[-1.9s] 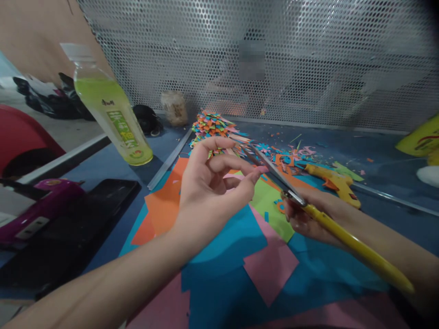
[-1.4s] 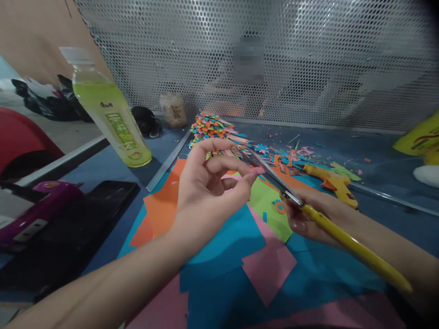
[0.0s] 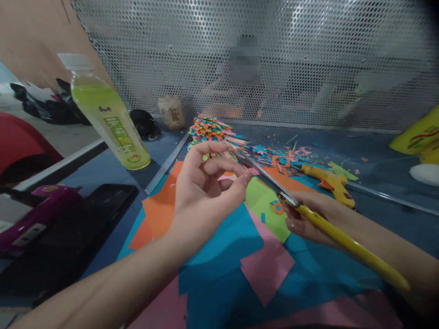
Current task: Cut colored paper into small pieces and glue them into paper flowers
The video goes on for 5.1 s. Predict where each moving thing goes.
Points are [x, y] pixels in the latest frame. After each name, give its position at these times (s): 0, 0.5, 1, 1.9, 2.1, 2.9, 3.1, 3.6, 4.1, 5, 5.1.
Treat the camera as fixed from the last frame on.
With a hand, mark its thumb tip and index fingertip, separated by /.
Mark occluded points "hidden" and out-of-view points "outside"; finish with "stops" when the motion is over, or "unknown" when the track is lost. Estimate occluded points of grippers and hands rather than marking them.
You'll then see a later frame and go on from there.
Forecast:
scissors with yellow and red handles: [300, 207] [300, 208] [299, 208] [299, 208] [299, 208] [296, 208] [294, 203] [327, 155] [304, 160] stops
small pink paper piece: [253, 172] [253, 171] [252, 171] [249, 170] [249, 171] [246, 171] [243, 169] [233, 162] hidden hidden hidden
left hand: [256, 175]/[229, 154] [255, 175]/[229, 154] [252, 174]/[227, 152] [248, 173]/[226, 151] [247, 173]/[225, 152] [244, 172]/[226, 149] [240, 169]/[223, 147] [238, 163]/[223, 154] [237, 183]/[224, 171] [224, 171]/[219, 151] [225, 173]/[222, 154]
right hand: [275, 226]/[286, 224] [273, 228]/[287, 226] [274, 226]/[298, 225] [273, 227]/[300, 226] [273, 227]/[301, 226] [274, 230]/[301, 227] [273, 223]/[299, 223] [301, 146]/[310, 169] [293, 163]/[304, 173] stops

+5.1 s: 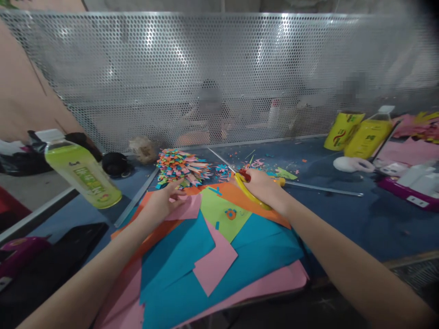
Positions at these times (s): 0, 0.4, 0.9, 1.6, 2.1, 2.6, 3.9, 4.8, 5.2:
scissors with yellow and red handles: [239, 178] [254, 160] [259, 157] [257, 157] [254, 160] [244, 168] [239, 195] [238, 201] [238, 201]
left hand: [186, 198]/[185, 182] [188, 200]/[190, 187] [188, 198]/[187, 190] [189, 183]/[185, 168] [238, 159]/[240, 156] [223, 182]/[221, 167] [196, 215]/[205, 200] [210, 204]/[206, 191] [210, 206]/[208, 192]
right hand: [231, 181]/[241, 186] [240, 161]/[256, 171] [246, 155]/[261, 167] [244, 158]/[261, 165] [247, 149]/[244, 171] [235, 159]/[231, 181] [240, 200]/[247, 199] [209, 211]/[208, 208] [212, 208]/[212, 212]

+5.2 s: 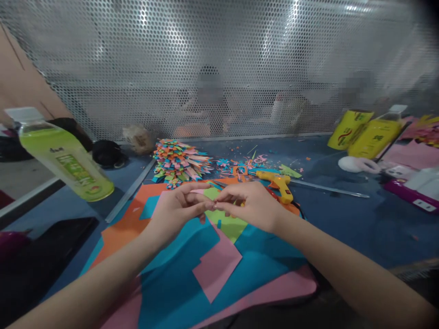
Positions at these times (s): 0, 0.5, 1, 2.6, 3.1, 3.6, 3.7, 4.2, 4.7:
yellow hot glue gun: [278, 182] [278, 182] [278, 182] [274, 181] [249, 159] [240, 172] stops
small pink paper piece: [214, 204] [209, 206] [209, 206] [206, 204] [197, 194] [204, 196] [203, 196] stops
left hand: [214, 203]/[211, 188] [210, 204]/[207, 191] [211, 206]/[208, 193] [206, 202]/[199, 190] [194, 193]/[185, 182] [195, 195]/[190, 181] [195, 195]/[190, 181] [192, 194]/[185, 181] [191, 193]/[185, 181]
right hand: [216, 207]/[216, 210] [222, 195]/[224, 200] [230, 196]/[219, 198] [264, 181]/[274, 186] [252, 171]/[259, 165] [239, 188]/[261, 177] [239, 188]/[260, 180] stops

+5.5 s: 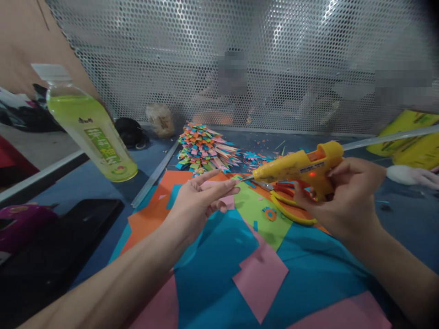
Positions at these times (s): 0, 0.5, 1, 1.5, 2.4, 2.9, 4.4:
yellow hot glue gun: [305, 168] [302, 166] [314, 170] [325, 179] stops
small pink paper piece: [237, 184] [235, 182] [234, 180] [235, 180] [260, 206] [265, 213] [264, 214]
left hand: [232, 183]/[219, 169] [231, 182]/[221, 168] [230, 181]/[224, 169] [233, 182]/[224, 167] [260, 204]/[244, 179] [265, 209]/[248, 181] [268, 211]/[250, 182]
right hand: [296, 185]/[325, 180] [294, 185]/[326, 174] [307, 173]/[323, 163] [277, 197]/[272, 191] [277, 217]/[275, 199] [277, 220]/[274, 201] [276, 219]/[271, 203]

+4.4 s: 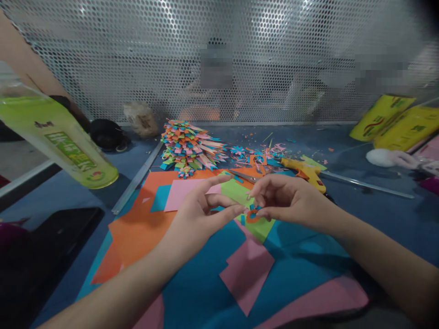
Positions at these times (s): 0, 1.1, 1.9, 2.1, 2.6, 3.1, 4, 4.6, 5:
small pink paper piece: [246, 210] [243, 204] [245, 207] [244, 204] [247, 207] [248, 206] hidden hidden [248, 231]
orange paper flower with blue petals: [252, 215] [251, 213] [251, 211] [251, 213] [251, 210] [251, 209] [252, 209] [258, 206] [257, 224]
left hand: [248, 207]/[232, 179] [242, 196]/[231, 178] [244, 204]/[232, 178] [245, 202]/[230, 179] [249, 204]/[233, 181] [249, 204]/[233, 180] [239, 194]/[232, 175] [240, 198]/[238, 186] [249, 225]/[246, 230]
right hand: [258, 214]/[253, 198] [257, 213]/[253, 198] [254, 215]/[255, 202] [255, 217]/[258, 202] [257, 213]/[260, 199] [257, 213]/[260, 199] [257, 213]/[259, 200] [280, 229]/[265, 237] [279, 268]/[272, 264]

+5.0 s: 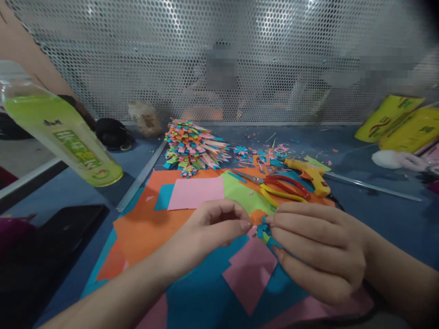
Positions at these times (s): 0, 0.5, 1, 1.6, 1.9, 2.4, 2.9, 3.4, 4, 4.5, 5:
orange paper flower with blue petals: [261, 224] [262, 225] [262, 225] [259, 220] [257, 200] [253, 211] [252, 212] [252, 211] [261, 184] [259, 198] [244, 201]
left hand: [253, 225]/[250, 230] [256, 229]/[251, 233] [255, 229]/[252, 234] [248, 212]/[246, 227] [237, 196]/[233, 189] [249, 204]/[238, 190] [249, 204]/[237, 193] [247, 200]/[235, 194] [242, 201]/[230, 190] [214, 168]/[208, 166] [252, 184]/[253, 175]
right hand: [284, 269]/[276, 264] [282, 272]/[275, 268] [281, 274]/[272, 266] [281, 249]/[268, 249] [261, 201]/[268, 187] [255, 212]/[258, 192] [256, 214]/[257, 194] [255, 214]/[256, 194] [264, 187]/[271, 174] [271, 208]/[254, 200] [282, 169]/[281, 170]

